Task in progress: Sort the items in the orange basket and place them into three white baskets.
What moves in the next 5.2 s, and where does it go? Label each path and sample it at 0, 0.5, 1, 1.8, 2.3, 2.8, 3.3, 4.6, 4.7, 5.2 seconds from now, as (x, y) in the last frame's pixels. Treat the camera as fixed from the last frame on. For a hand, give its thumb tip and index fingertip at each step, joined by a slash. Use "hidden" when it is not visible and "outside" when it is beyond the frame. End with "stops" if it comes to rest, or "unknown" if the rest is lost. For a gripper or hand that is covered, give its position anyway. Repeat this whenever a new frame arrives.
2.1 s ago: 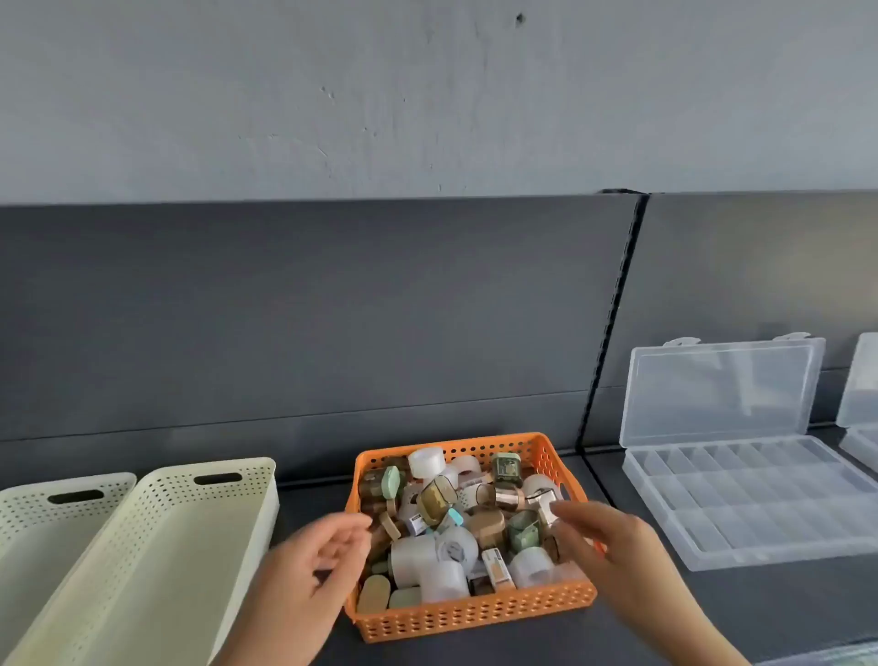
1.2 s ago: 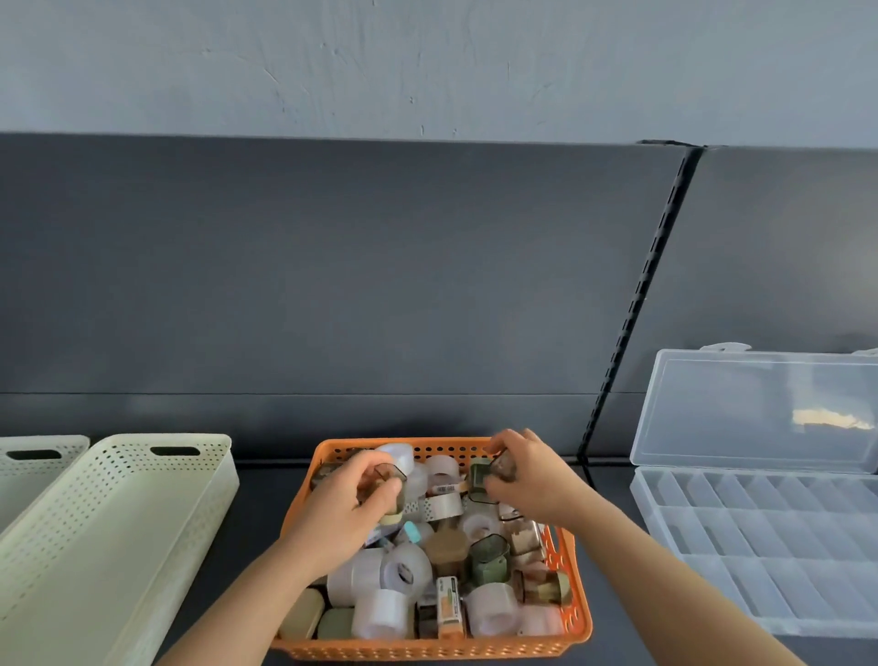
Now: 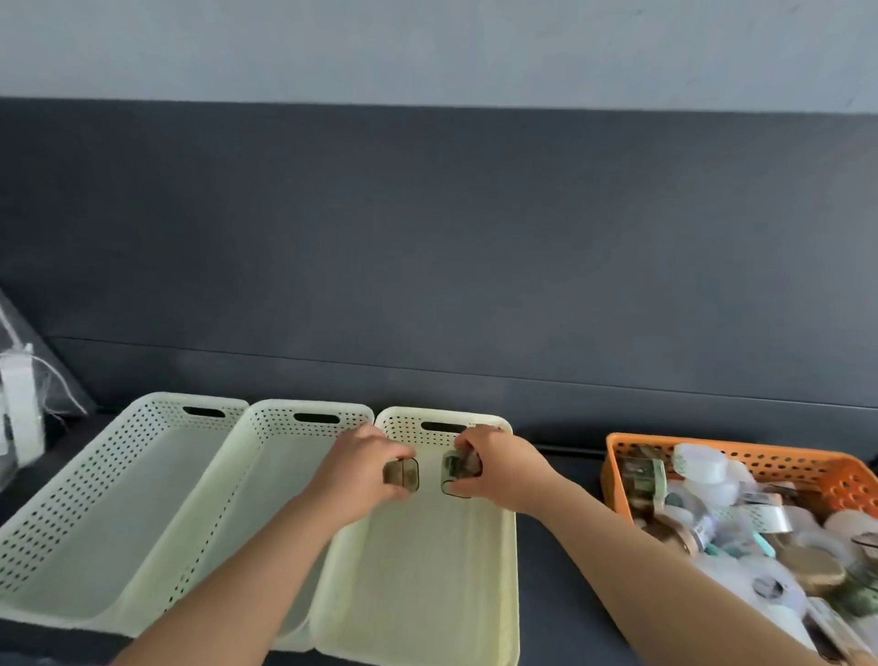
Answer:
brown pencil sharpener: (471, 463) (487, 479) stops
clear tape roll: (700, 461) (700, 461) (700, 461) (722, 464) (633, 464) (531, 465) (273, 462) stops
clear tape roll: hidden hidden hidden (761, 477) (810, 490) (639, 445) (359, 446) (343, 457) stops
clear tape roll: (711, 490) (711, 490) hidden hidden (774, 518) (584, 457) (295, 462) (302, 485) stops
green pencil sharpener: (648, 483) (648, 483) (648, 483) hidden hidden hidden hidden hidden hidden (698, 486)
left hand: (414, 490)/(419, 445) (424, 465)/(421, 437) (664, 466)/(651, 429) (744, 476)/(742, 434) (785, 524)/(767, 509) (577, 474)/(561, 457) (293, 466)/(293, 454) (536, 463)/(538, 444) (616, 480)/(614, 454) (725, 504)/(708, 469)
right hand: (450, 486)/(459, 454) (472, 482)/(468, 431) (745, 486)/(742, 450) (791, 485)/(810, 490) (838, 501)/(854, 506) (655, 464)/(665, 457) (353, 460)/(362, 450) (626, 499)/(631, 478) (708, 509)/(706, 481) (758, 498)/(740, 476)

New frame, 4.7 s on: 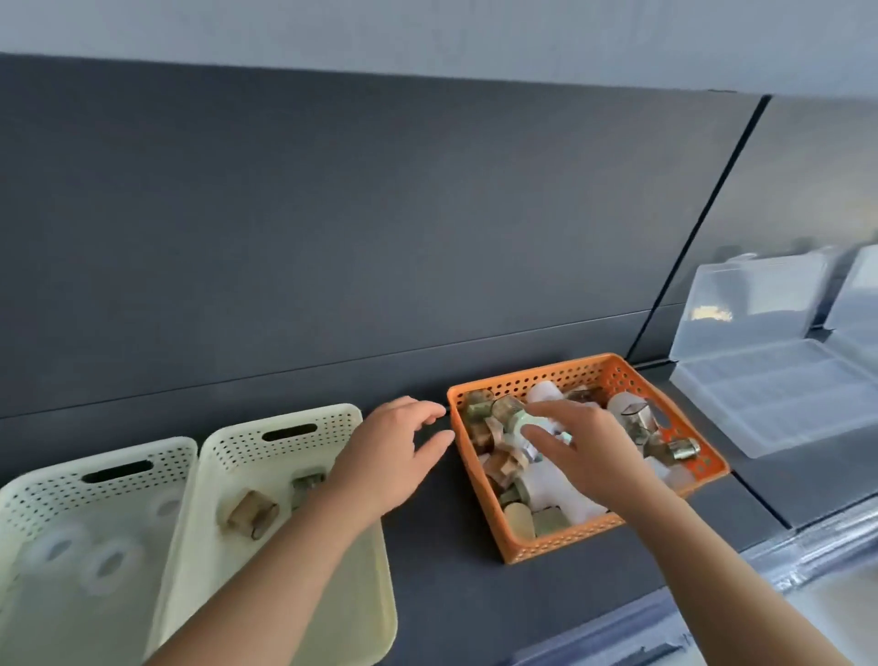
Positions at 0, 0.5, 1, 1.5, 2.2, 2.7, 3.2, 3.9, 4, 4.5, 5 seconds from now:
green pencil sharpener: hidden (523, 411) (459, 415) (478, 459) (287, 515) (263, 538) (267, 552) stops
brown pencil sharpener: (507, 466) (507, 466) (507, 466) (505, 461) (325, 488) (300, 591) stops
green pencil sharpener: hidden hidden (487, 406) (469, 414) (400, 436) (347, 531) (346, 527) stops
clear tape roll: (580, 469) (580, 469) (580, 469) (580, 469) (580, 469) (580, 469) (581, 469) (581, 469) (583, 466) (607, 437) (608, 438)
clear tape roll: (557, 479) (557, 479) (557, 479) (557, 479) hidden hidden hidden (556, 480) (555, 480) (550, 460) (535, 451)
clear tape roll: (540, 486) (540, 486) (540, 486) (540, 486) (540, 486) (540, 486) (540, 486) (540, 486) (540, 486) (547, 480) (553, 474)
left hand: (451, 428)/(448, 405) (542, 418)/(527, 395) (485, 400)/(482, 418) (522, 474)/(487, 435) (331, 512)/(320, 485) (285, 531)/(288, 512) (452, 454)/(452, 436) (543, 482)/(541, 447) (543, 493)/(547, 448) (545, 448)/(557, 448) (567, 477)/(548, 446)
right hand: (524, 426)/(520, 405) (561, 406)/(548, 392) (501, 405)/(485, 385) (476, 411)/(470, 400) (416, 433)/(403, 406) (345, 505)/(349, 509) (532, 428)/(515, 415) (578, 465)/(554, 443) (579, 461)/(561, 445) (601, 425)/(592, 411) (600, 428)/(587, 412)

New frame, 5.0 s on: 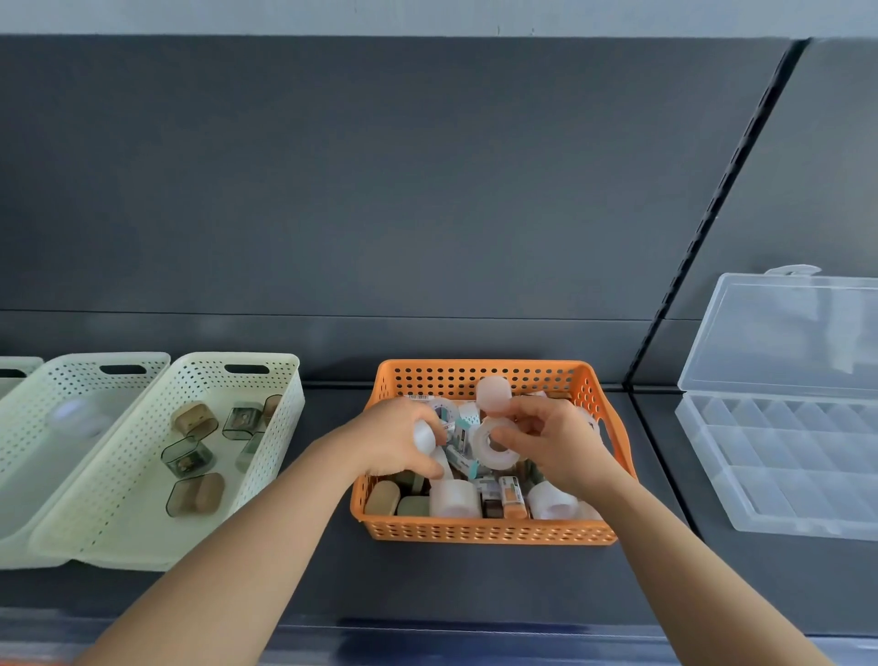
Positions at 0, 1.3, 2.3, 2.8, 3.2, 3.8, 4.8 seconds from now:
clear tape roll: (495, 442) (129, 391) (117, 435) stops
clear tape roll: (424, 437) outside hidden hidden hidden hidden hidden
clear tape roll: (438, 466) (35, 438) (64, 472) stops
teal eraser in sleeve: hidden hidden hidden hidden (457, 427) (523, 395) (498, 366)
teal eraser in sleeve: hidden hidden hidden hidden hidden (460, 459) (431, 404)
purple eraser in sleeve: hidden hidden hidden hidden (427, 407) hidden (393, 407)
left hand: (446, 471)/(448, 437) (27, 458)/(18, 445) (45, 395)/(55, 382) (338, 422)/(354, 402) (437, 417)/(451, 384) (454, 411)/(466, 402) (429, 419)/(429, 408)
right hand: (495, 430)/(486, 410) (141, 376)/(133, 366) (113, 398)/(136, 378) (415, 427)/(428, 406) (459, 430)/(463, 425) (527, 385)/(517, 379) (474, 377)/(484, 383)

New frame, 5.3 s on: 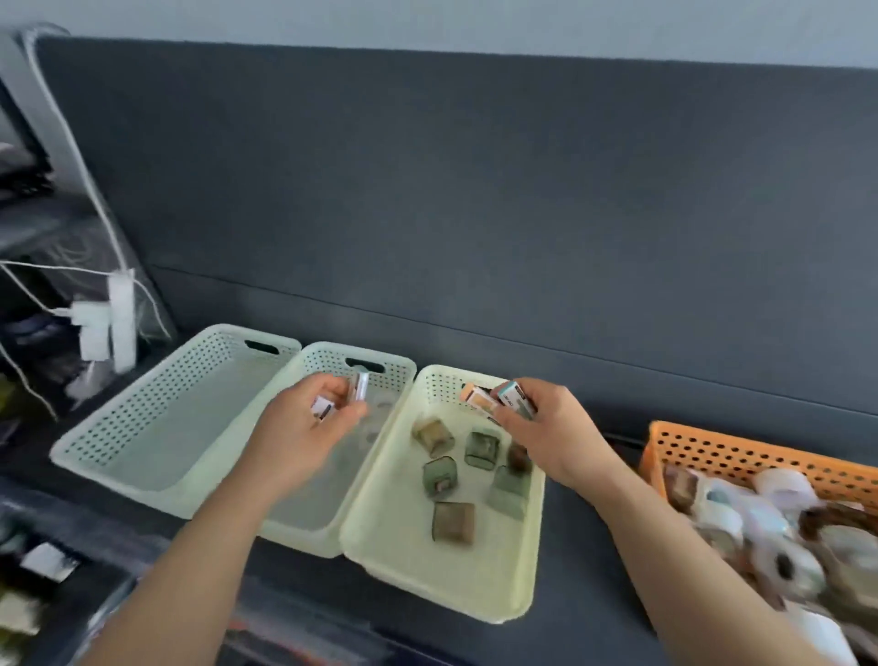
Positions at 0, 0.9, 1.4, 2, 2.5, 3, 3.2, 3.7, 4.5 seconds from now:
teal eraser in sleeve: (514, 398) (252, 366) (263, 383) stops
orange eraser in sleeve: (480, 400) (237, 380) (244, 396) stops
teal eraser in sleeve: (359, 387) (220, 418) stops
clear tape roll: hidden hidden hidden hidden (789, 519) (786, 507) (767, 469) (757, 488) (728, 490)
clear tape roll: hidden hidden hidden hidden hidden (726, 521) (726, 521) (745, 528) (739, 522)
left hand: (367, 403)/(362, 394) (187, 394)/(199, 384) (186, 386)/(189, 376) (529, 487)/(540, 467) (781, 508)/(788, 479) (776, 515)/(791, 494) (768, 464)/(783, 446) (821, 524)/(800, 511) (781, 489)/(768, 493)
right hand: (492, 402)/(501, 415) (248, 366)/(250, 371) (248, 358)/(258, 339) (613, 523)/(629, 486) outside (850, 515)/(831, 487) (820, 496)/(803, 467) (802, 495)/(789, 471) (800, 481)/(791, 466)

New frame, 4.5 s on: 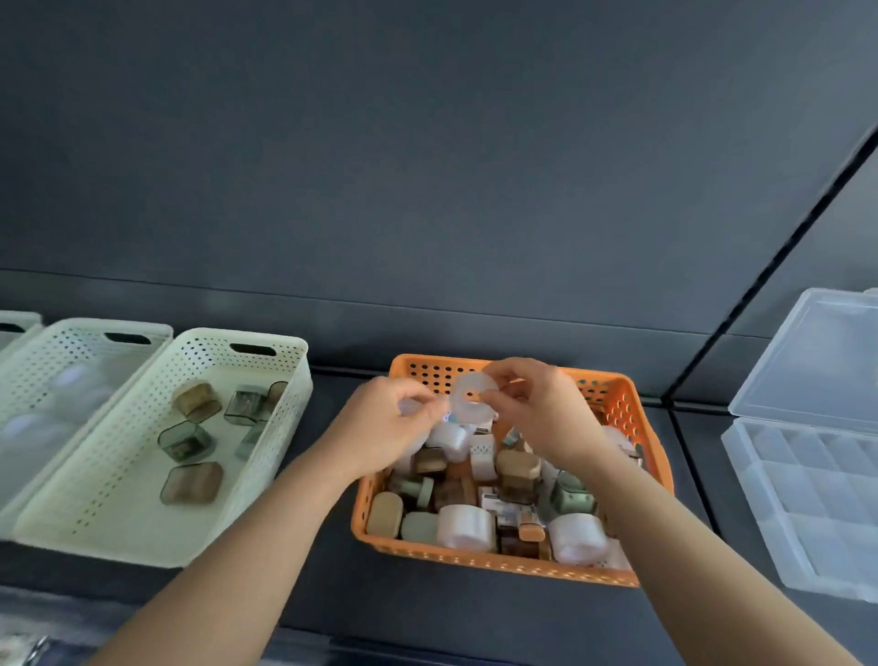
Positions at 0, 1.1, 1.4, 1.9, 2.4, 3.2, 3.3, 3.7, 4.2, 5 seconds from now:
clear tape roll: (410, 409) (29, 378) hidden hidden hidden hidden hidden hidden hidden hidden
clear tape roll: (414, 437) (55, 408) (52, 402) (45, 393) stops
clear tape roll: (473, 397) (91, 423) (89, 436) stops
brown pencil sharpener: (519, 471) hidden hidden hidden (520, 464) (525, 458) (523, 460) (517, 460) (309, 407) (238, 466)
green pencil sharpener: (412, 489) (412, 489) (412, 489) (412, 489) (412, 489) (412, 489) (412, 489) (425, 489) (198, 427) hidden
brown pencil sharpener: hidden hidden hidden (373, 412) (429, 413) hidden hidden hidden hidden hidden
left hand: (450, 401)/(450, 407) (17, 413)/(46, 368) (22, 387)/(46, 360) (319, 412)/(339, 384) (438, 427)/(452, 399) (429, 495)/(447, 461) (436, 497)/(444, 467) (440, 492)/(425, 474) (195, 434)/(208, 411) (238, 392)/(261, 380)
right hand: (482, 391)/(482, 379) (93, 394)/(106, 403) (87, 381)/(103, 361) (386, 422)/(398, 393) (510, 475)/(507, 442) (522, 463)/(508, 421) (519, 464)/(507, 421) (512, 463)/(501, 418) (303, 413)/(302, 370) (329, 422)/(334, 397)

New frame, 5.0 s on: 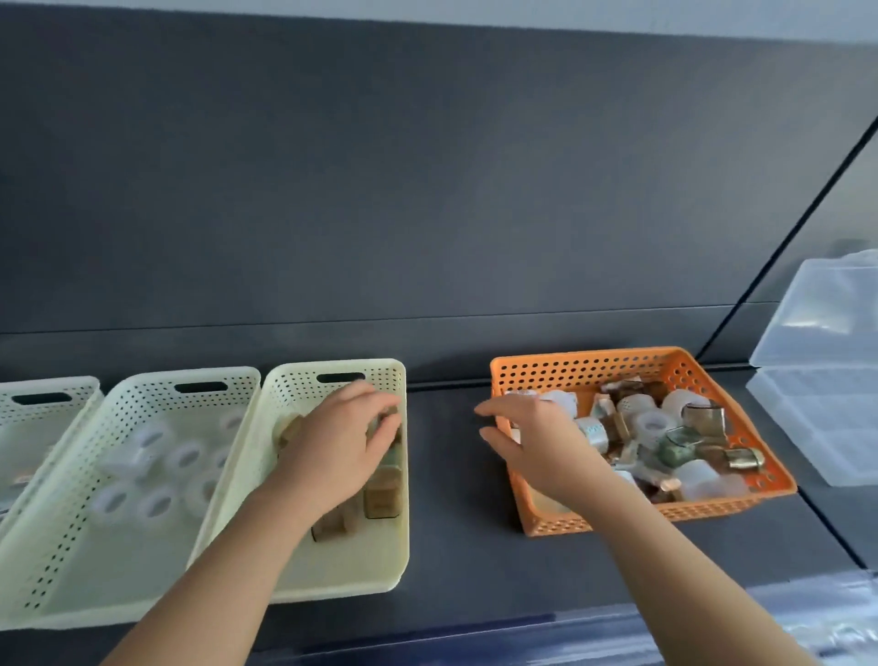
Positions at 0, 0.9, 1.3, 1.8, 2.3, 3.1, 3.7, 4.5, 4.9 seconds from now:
clear tape roll: hidden (596, 409) (613, 381) (612, 379) (485, 368) (189, 452) hidden hidden hidden
clear tape roll: hidden (567, 393) (558, 391) (483, 393) (367, 398) (181, 476) (28, 541) hidden hidden
clear tape roll: hidden hidden (558, 413) (563, 420) (391, 393) (142, 556) hidden hidden hidden
green pencil sharpener: (676, 446) (676, 446) (676, 446) (676, 446) (676, 446) (676, 446) (676, 446) (676, 437) (664, 415)
left hand: (396, 412)/(404, 399) (554, 389)/(549, 401) (571, 407)/(545, 387) (566, 414)/(547, 397) (380, 388)/(381, 379) (140, 514)/(141, 517) (296, 421)/(296, 414) (694, 445)/(683, 415) (656, 401)/(678, 402)
right hand: (482, 425)/(471, 403) (598, 419)/(586, 393) (612, 390)/(598, 355) (611, 389)/(597, 355) (483, 381)/(467, 339) (180, 458)/(196, 434) (357, 422)/(365, 389) (712, 419)/(699, 401) (710, 425)/(714, 410)

